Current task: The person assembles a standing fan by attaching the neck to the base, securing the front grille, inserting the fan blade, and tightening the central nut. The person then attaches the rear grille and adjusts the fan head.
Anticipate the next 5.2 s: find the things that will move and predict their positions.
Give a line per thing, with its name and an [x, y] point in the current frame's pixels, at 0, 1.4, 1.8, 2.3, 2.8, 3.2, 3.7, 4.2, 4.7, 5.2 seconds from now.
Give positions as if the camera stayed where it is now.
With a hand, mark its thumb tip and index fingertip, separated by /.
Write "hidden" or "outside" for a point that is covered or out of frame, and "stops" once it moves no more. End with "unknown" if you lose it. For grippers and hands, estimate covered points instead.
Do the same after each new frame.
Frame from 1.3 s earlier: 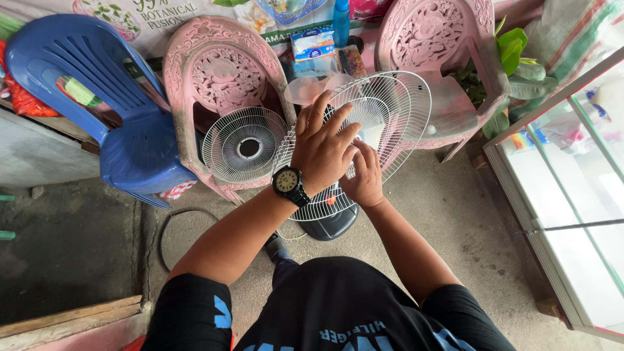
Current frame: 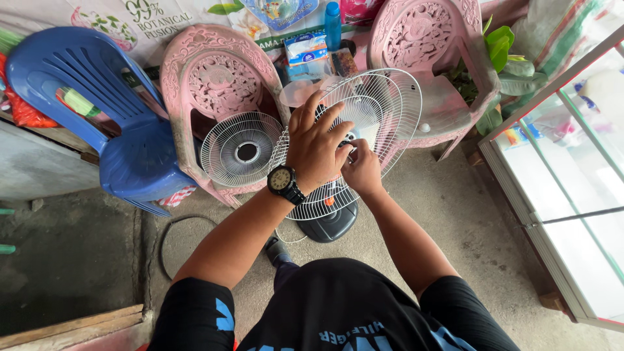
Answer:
left hand: [348, 145]/[350, 124] [325, 121]/[318, 82] [297, 113]/[309, 91] stops

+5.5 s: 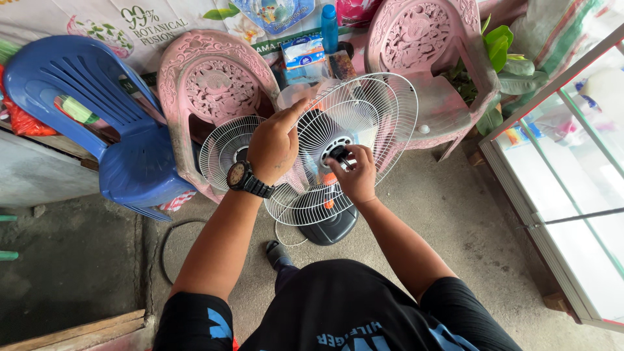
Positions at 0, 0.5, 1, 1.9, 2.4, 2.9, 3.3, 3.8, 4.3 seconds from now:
left hand: [294, 120]/[306, 96] [295, 120]/[307, 98] [295, 120]/[307, 98] [295, 122]/[307, 98] [299, 126]/[312, 100] [303, 122]/[309, 95] [286, 116]/[293, 101] [309, 145]/[308, 123] [310, 152]/[304, 123]

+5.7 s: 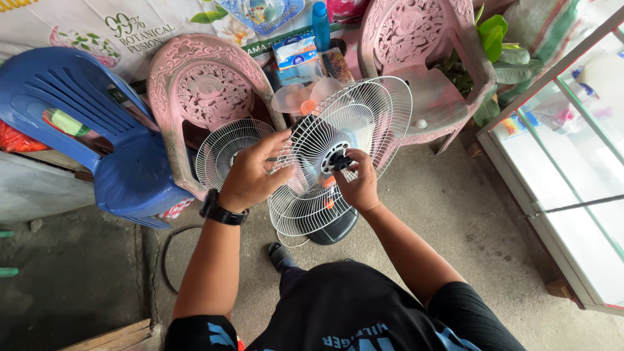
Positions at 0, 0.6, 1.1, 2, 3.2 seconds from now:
black plastic lock nut: [341, 161] [358, 176] [353, 166] [349, 167] [369, 177]
left hand: [291, 168]/[287, 130] [275, 141]/[275, 122] [275, 134]/[276, 116] [260, 138]/[267, 124] [321, 142]/[321, 124]
right hand: [334, 169]/[348, 154] [346, 175]/[352, 170] [337, 162]/[343, 157] [336, 165]/[345, 156] [360, 180]/[367, 162]

